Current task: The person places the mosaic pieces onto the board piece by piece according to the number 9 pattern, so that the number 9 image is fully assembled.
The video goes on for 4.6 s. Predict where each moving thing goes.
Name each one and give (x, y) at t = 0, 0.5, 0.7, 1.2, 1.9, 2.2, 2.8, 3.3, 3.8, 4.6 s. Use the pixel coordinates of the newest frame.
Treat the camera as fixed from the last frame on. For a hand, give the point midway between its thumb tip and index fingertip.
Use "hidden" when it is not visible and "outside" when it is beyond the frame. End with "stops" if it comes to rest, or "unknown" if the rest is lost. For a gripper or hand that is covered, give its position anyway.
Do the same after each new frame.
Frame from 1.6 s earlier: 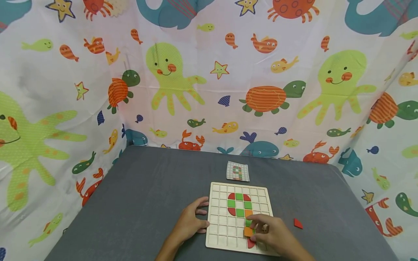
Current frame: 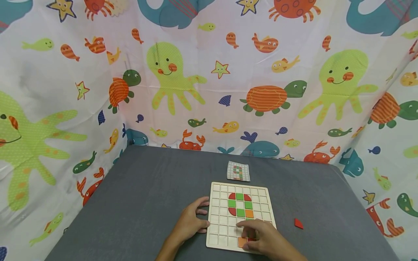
right hand: (240, 235) (248, 223) (254, 217) (266, 210) (280, 207) (287, 207) (296, 211) (298, 216) (297, 216) (294, 216)

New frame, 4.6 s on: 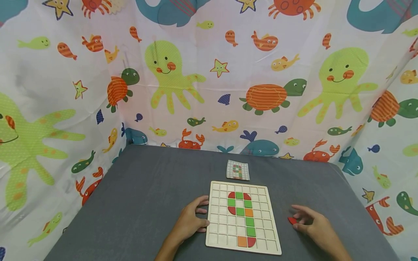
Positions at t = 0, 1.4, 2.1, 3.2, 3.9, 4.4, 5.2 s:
red quarter-circle tile: (292, 220) (277, 216) (260, 219) (241, 229) (234, 237) (232, 239) (232, 240)
right hand: (293, 215) (276, 209) (259, 213) (240, 223) (232, 231) (230, 234) (230, 234)

